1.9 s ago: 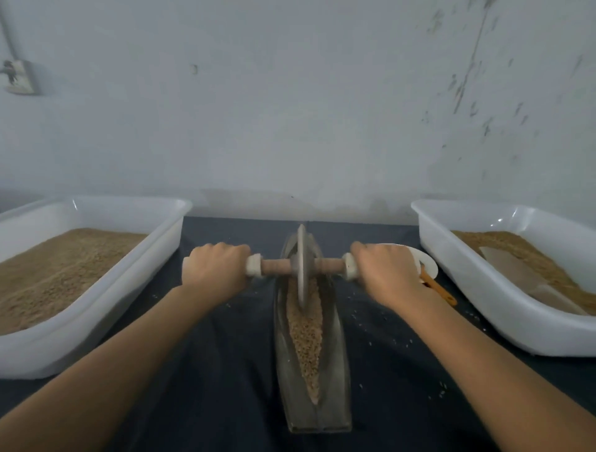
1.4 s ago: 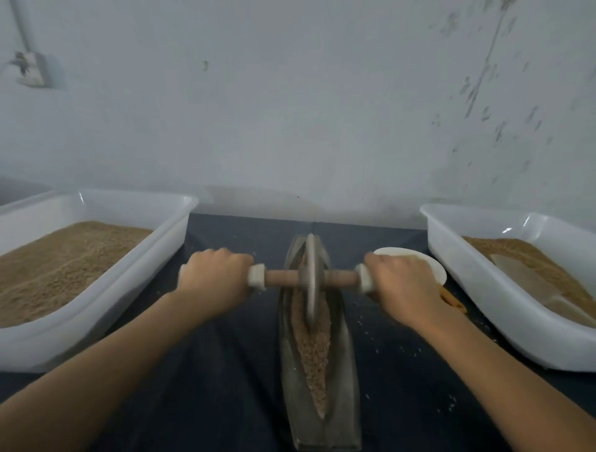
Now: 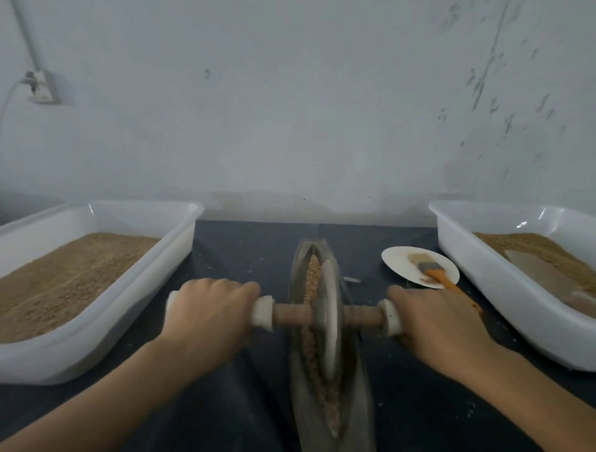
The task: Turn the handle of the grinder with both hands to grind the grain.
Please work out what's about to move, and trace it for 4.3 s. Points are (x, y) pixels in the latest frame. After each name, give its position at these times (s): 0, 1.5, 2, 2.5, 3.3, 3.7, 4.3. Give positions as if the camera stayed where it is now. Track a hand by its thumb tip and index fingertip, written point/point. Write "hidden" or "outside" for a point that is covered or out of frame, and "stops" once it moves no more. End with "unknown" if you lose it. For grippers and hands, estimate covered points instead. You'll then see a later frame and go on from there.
metal grinding wheel with wooden axle handle: (330, 316) (328, 312) (334, 330) (320, 269) (325, 280) (325, 323) (331, 345)
left hand: (249, 321)/(239, 312) (253, 314)/(241, 307) (237, 345)/(236, 331) (265, 263)/(257, 261) (263, 280)/(256, 272) (245, 344)/(232, 328) (216, 372)/(220, 353)
right hand: (392, 325)/(398, 311) (384, 315)/(390, 302) (415, 370)/(412, 335) (368, 274)/(374, 262) (381, 297)/(386, 282) (423, 352)/(410, 321) (441, 385)/(424, 343)

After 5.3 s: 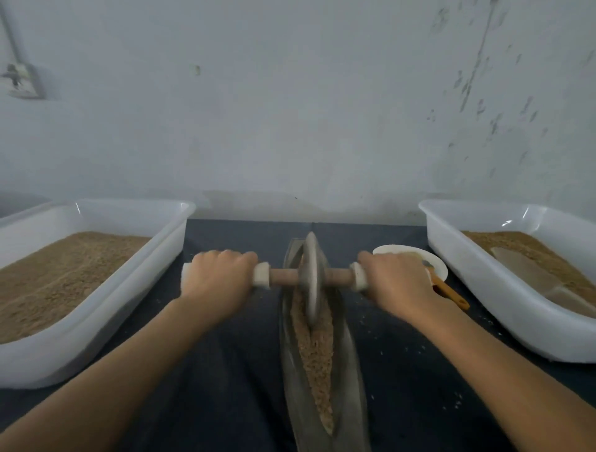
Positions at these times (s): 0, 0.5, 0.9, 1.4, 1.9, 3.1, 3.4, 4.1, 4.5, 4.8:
metal grinding wheel with wooden axle handle: (312, 277) (328, 345) (312, 264) (318, 310) (323, 334) (307, 268) (323, 344) (326, 343) (306, 271) (318, 332)
left hand: (253, 274)/(244, 271) (212, 376)/(214, 352) (255, 255)/(251, 254) (240, 323)/(232, 311) (232, 354)/(222, 338) (259, 267)/(251, 266) (231, 373)/(230, 348) (235, 376)/(238, 342) (261, 272)/(253, 271) (253, 348)/(244, 330)
right hand: (361, 282)/(366, 270) (422, 385)/(414, 346) (354, 269)/(361, 261) (383, 323)/(385, 304) (412, 367)/(405, 332) (354, 271)/(354, 259) (409, 392)/(393, 341) (387, 366)/(380, 331) (356, 276)/(353, 261) (383, 352)/(376, 324)

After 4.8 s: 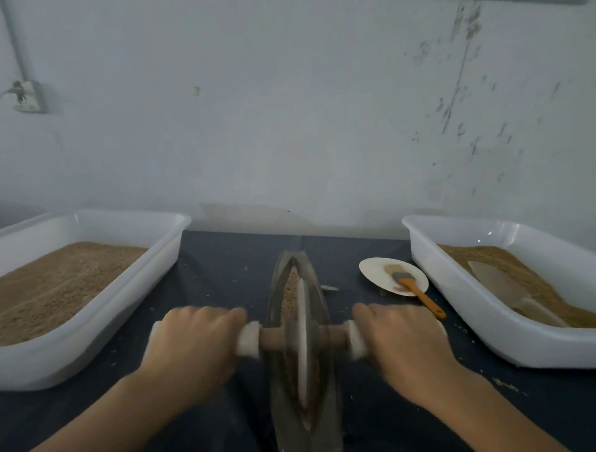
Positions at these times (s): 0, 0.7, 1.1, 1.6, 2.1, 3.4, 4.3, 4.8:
metal grinding wheel with wooden axle handle: (303, 338) (304, 338) (301, 282) (304, 340) (300, 330) (295, 274) (307, 323) (298, 274)
left hand: (243, 354)/(234, 336) (236, 359)/(233, 338) (254, 274)/(249, 271) (231, 366)/(228, 343) (238, 343)/(232, 329) (253, 271)/(243, 270) (234, 339)/(231, 324) (248, 267)/(242, 267)
right hand: (363, 357)/(356, 331) (365, 366)/(359, 333) (339, 296)/(342, 283) (370, 365)/(362, 331) (361, 351)/(355, 320) (343, 281)/(343, 268) (358, 341)/(359, 322) (345, 284)/(345, 271)

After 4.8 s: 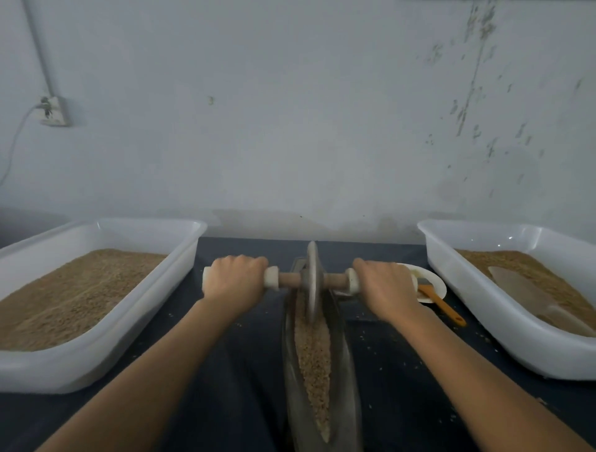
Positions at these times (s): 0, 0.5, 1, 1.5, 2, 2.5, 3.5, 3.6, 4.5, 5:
metal grinding wheel with wooden axle handle: (313, 281) (325, 345) (324, 339) (307, 282) (320, 334) (322, 343) (316, 332) (311, 297) (306, 282) (317, 319)
left hand: (264, 274)/(258, 273) (234, 374)/(238, 347) (243, 355)/(244, 340) (262, 279)/(251, 282) (245, 349)/(241, 332) (236, 361)/(236, 344) (242, 359)/(239, 339) (259, 298)/(248, 294) (263, 280)/(253, 280) (257, 318)/(250, 308)
right hand: (360, 290)/(360, 277) (395, 384)/(390, 350) (389, 366)/(388, 342) (361, 290)/(361, 277) (403, 374)/(396, 346) (398, 373)/(397, 345) (389, 360)/(383, 335) (369, 306)/(367, 293) (360, 288)/(357, 273) (366, 337)/(370, 322)

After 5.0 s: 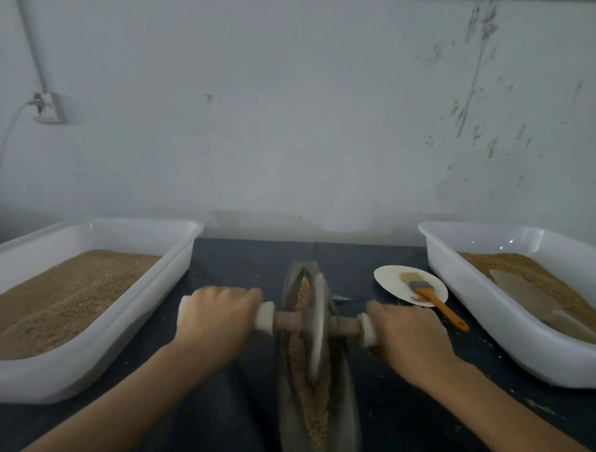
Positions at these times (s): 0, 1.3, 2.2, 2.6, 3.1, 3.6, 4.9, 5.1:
metal grinding wheel with wooden axle handle: (317, 324) (325, 370) (315, 330) (318, 339) (306, 290) (322, 365) (306, 369) (316, 354)
left hand: (255, 322)/(248, 313) (217, 406)/(220, 370) (244, 348)/(236, 331) (245, 336)/(237, 326) (259, 290)/(243, 289) (214, 400)/(213, 370) (239, 384)/(230, 369) (250, 355)/(243, 344)
right hand: (367, 342)/(371, 327) (428, 437)/(409, 381) (386, 362)/(380, 334) (388, 370)/(384, 341) (366, 293)/(362, 279) (414, 417)/(402, 372) (380, 370)/(368, 341) (357, 362)/(354, 339)

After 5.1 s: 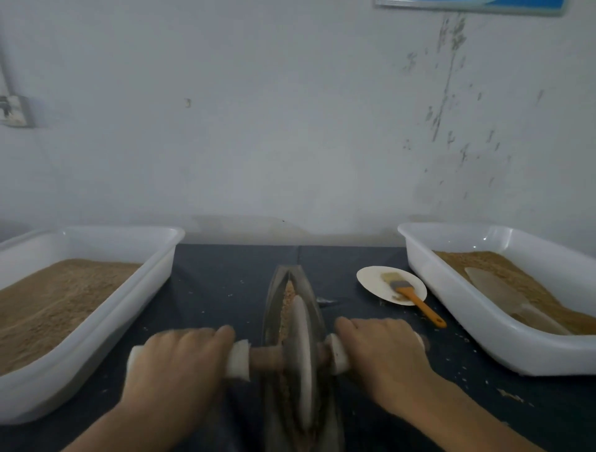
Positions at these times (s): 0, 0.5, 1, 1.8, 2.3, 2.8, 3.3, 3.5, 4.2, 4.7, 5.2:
metal grinding wheel with wooden axle handle: (299, 357) (295, 355) (289, 286) (287, 295) (297, 332) (295, 371) (292, 309) (302, 375) (306, 367) (294, 293) (300, 331)
left hand: (234, 361)/(226, 350) (220, 383)/(215, 364) (240, 289)/(235, 286) (242, 301)/(233, 300) (241, 337)/(230, 327) (218, 417)/(210, 389) (242, 307)/(232, 304) (220, 409)/(210, 387) (226, 384)/(221, 364) (246, 290)/(238, 286) (241, 347)/(235, 327)
right hand: (340, 362)/(336, 340) (355, 376)/(345, 344) (335, 288)/(332, 275) (341, 295)/(335, 280) (360, 369)/(356, 334) (390, 380)/(374, 364) (346, 317)/(343, 298) (389, 424)/(375, 375) (358, 374)/(356, 347) (343, 297)/(340, 284) (350, 341)/(349, 321)

